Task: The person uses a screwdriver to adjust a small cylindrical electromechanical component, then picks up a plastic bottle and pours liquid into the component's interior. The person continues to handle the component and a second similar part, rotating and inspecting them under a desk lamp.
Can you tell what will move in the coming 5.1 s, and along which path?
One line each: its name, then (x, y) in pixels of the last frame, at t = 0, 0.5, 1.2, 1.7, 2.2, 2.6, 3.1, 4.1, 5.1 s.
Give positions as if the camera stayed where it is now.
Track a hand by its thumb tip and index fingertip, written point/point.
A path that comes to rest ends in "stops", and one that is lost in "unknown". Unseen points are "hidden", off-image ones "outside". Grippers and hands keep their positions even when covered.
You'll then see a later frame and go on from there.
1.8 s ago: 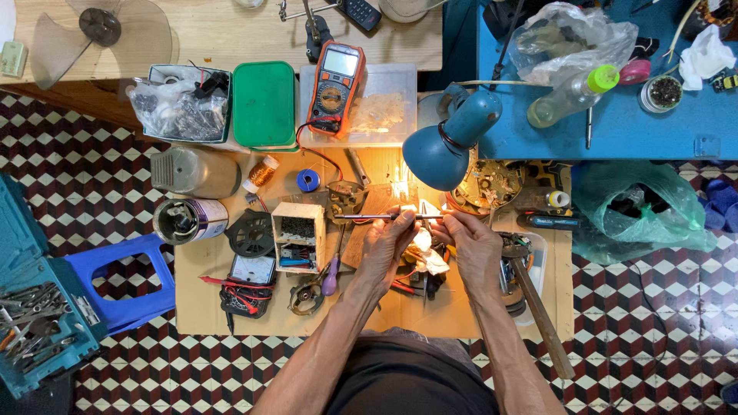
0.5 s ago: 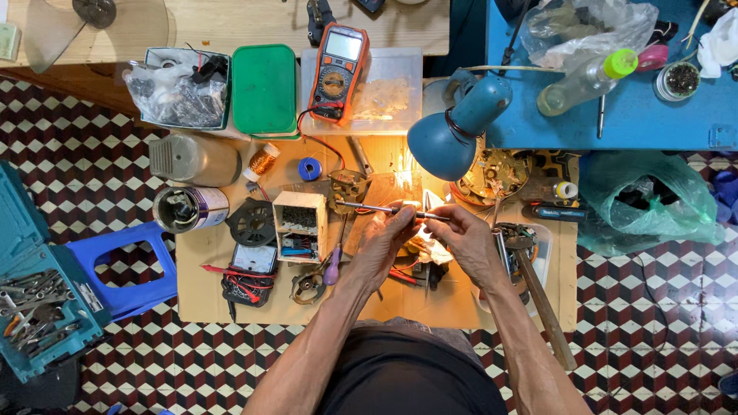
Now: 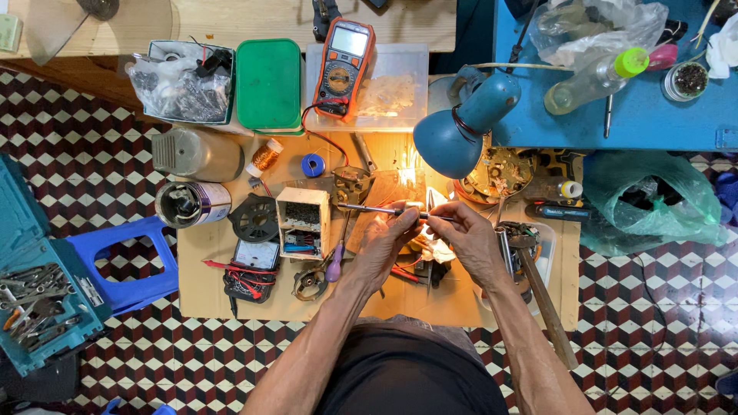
metal motor rotor with long shaft: (399, 211) (405, 219) (413, 236) (400, 221) (401, 210) (405, 203) (411, 203) (400, 207) (398, 208)
left hand: (410, 214)/(409, 205) (407, 226)/(405, 213) (416, 242)/(412, 225) (396, 221)/(401, 225) (396, 209)/(399, 216) (400, 202)/(404, 209) (413, 202)/(410, 199) (404, 207)/(400, 201) (402, 211)/(394, 199)
right hand: (433, 221)/(433, 216) (431, 228)/(429, 227) (439, 244)/(437, 244) (517, 206)/(525, 201) (514, 189)/(529, 185) (517, 181)/(527, 179) (483, 212)/(479, 203) (431, 210)/(439, 191) (428, 213)/(437, 191)

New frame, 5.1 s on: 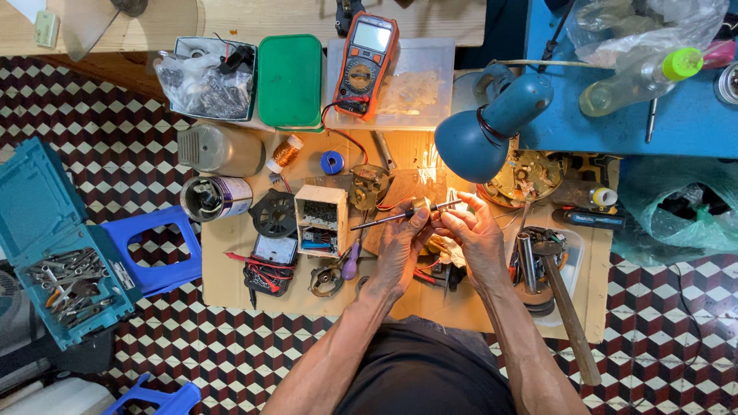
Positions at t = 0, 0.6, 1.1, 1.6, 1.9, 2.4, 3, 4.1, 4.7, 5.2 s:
left hand: (421, 215)/(413, 202) (422, 214)/(412, 201) (424, 214)/(416, 200) (421, 213)/(412, 200) (422, 213)/(413, 201) (420, 215)/(410, 200) (416, 215)/(408, 199) (412, 213)/(408, 201) (397, 211)/(408, 218) (402, 208)/(413, 217)
right hand: (448, 217)/(458, 194) (451, 216)/(460, 192) (449, 214)/(460, 190) (450, 213)/(456, 194) (449, 213)/(457, 196) (445, 212)/(453, 195) (443, 213)/(453, 194) (451, 216)/(464, 196) (477, 228)/(475, 224) (461, 236)/(461, 229)

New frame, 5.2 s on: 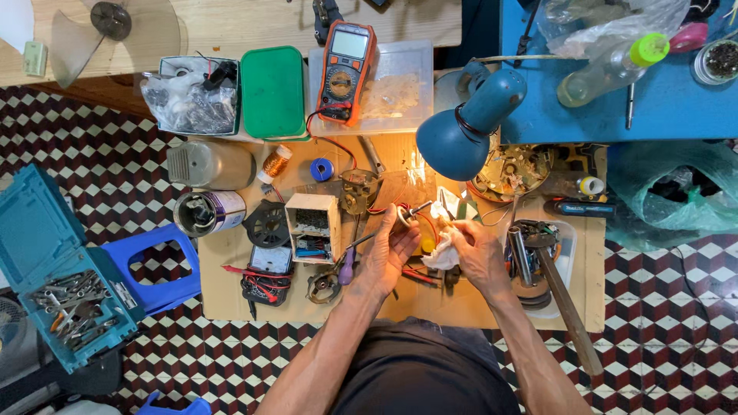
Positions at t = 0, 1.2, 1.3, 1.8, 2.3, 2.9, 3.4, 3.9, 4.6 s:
metal motor rotor with long shaft: (398, 219) (410, 223) (413, 223) (404, 227) (406, 236) (408, 245) (400, 260) (374, 266) (402, 277)
stained white rag: (445, 248) (439, 254) (445, 261) (468, 249) (472, 219) stops
left hand: (391, 211)/(403, 219) (419, 228)/(421, 224) (423, 229)/(417, 213) (407, 225)/(411, 226) (409, 231)/(408, 230) (413, 245)/(410, 238) (404, 272)/(403, 248) (379, 267)/(378, 251) (412, 280)/(408, 261)
right hand: (452, 234)/(452, 227) (435, 229)/(437, 233) (437, 232)/(433, 236) (461, 228)/(456, 228) (421, 250)/(429, 235) (424, 259)/(426, 247) (425, 266)/(417, 268) (424, 267)/(417, 266) (431, 287)/(442, 267)

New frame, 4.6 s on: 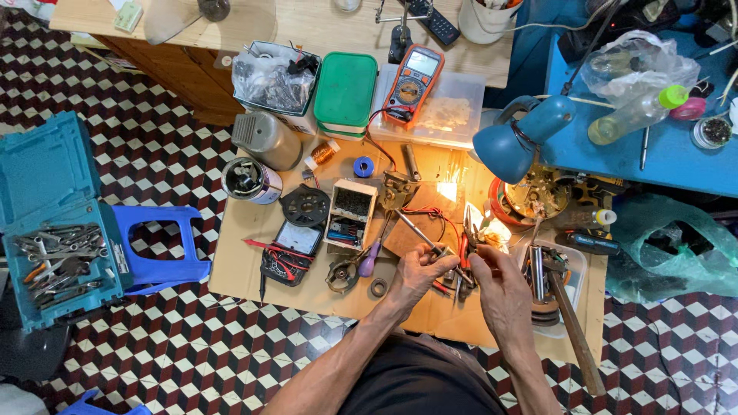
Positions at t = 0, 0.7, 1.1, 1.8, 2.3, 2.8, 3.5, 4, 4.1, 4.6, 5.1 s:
metal motor rotor with long shaft: (443, 256) (453, 273) (453, 265) (460, 262) (455, 258) (449, 249) stops
round metal motor end bracket: (343, 274) (343, 274) (343, 274) (343, 274) (337, 270) (336, 268) (378, 258) (411, 217) (411, 215) (420, 200) (450, 201)
clear plastic bottle with green cap: (634, 116) (634, 116) (634, 116) (634, 116) (634, 116) (634, 116) (634, 116) (634, 116) (634, 116) (635, 121) (569, 252)
left hand: (453, 258)/(445, 248) (455, 290)/(448, 260) (456, 280)/(440, 249) (391, 260)/(392, 256) (340, 280)/(320, 265) (329, 270)/(322, 264) (361, 272)/(365, 255) (404, 227)/(403, 215) (405, 224)/(404, 214) (413, 205)/(413, 205) (443, 204)/(435, 195)
right hand: (477, 259)/(482, 250) (465, 247)/(459, 255) (462, 242)/(458, 254) (453, 221)/(462, 232) (450, 220)/(461, 227) (475, 263)/(482, 260) (450, 293)/(449, 289) (534, 288)/(513, 299) (569, 263)/(544, 267) (610, 110)/(655, 106) (550, 247)/(558, 247)

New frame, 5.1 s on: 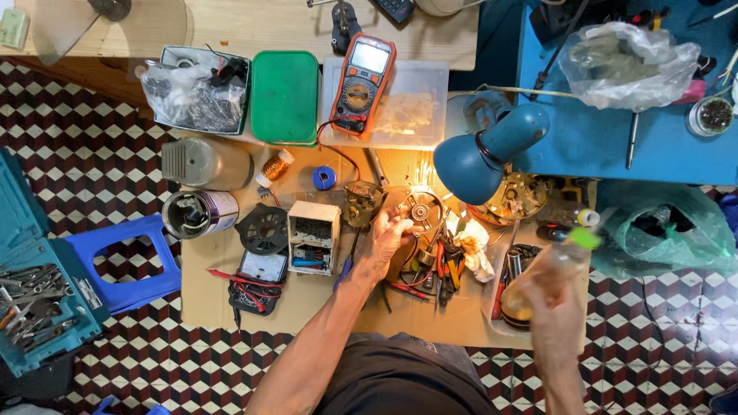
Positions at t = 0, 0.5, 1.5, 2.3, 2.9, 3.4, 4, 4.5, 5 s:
round metal motor end bracket: (420, 211) (420, 220) (427, 218) (429, 200) (425, 197) (421, 193) (422, 198) (425, 204) (425, 205)
clear plastic bottle with green cap: (547, 274) (456, 273) (485, 300) (478, 296) (460, 250) (460, 239) (458, 240) (467, 239) (491, 227)
left hand: (411, 220)/(403, 207) (411, 229)/(407, 215) (449, 236)/(430, 198) (441, 225)/(422, 186) (420, 213)/(414, 193) (420, 208)/(410, 191) (421, 212)/(413, 193) (423, 220)/(421, 196) (427, 221)/(422, 200)
right hand: (525, 278)/(535, 268) (446, 292)/(463, 282) (472, 322)/(482, 294) (467, 317)/(475, 293) (452, 275)/(469, 254) (449, 262)/(467, 254) (453, 265)/(471, 262) (465, 265)/(484, 231) (468, 247)/(515, 219)

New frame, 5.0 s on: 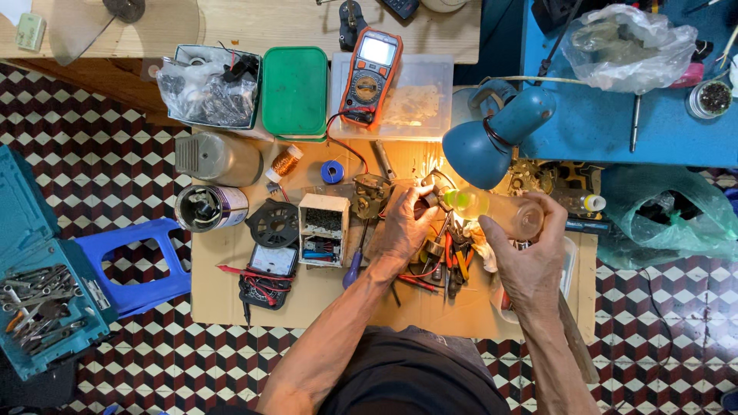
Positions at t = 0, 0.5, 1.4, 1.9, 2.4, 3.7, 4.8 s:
left hand: (437, 208)/(432, 187) (440, 215)/(435, 193) (443, 219)/(437, 199) stops
right hand: (481, 223)/(527, 196) (473, 220)/(508, 202) (475, 216)/(512, 200) (477, 217)/(515, 201) (475, 219)/(512, 205) (476, 220)/(516, 206) (478, 220)/(518, 207)

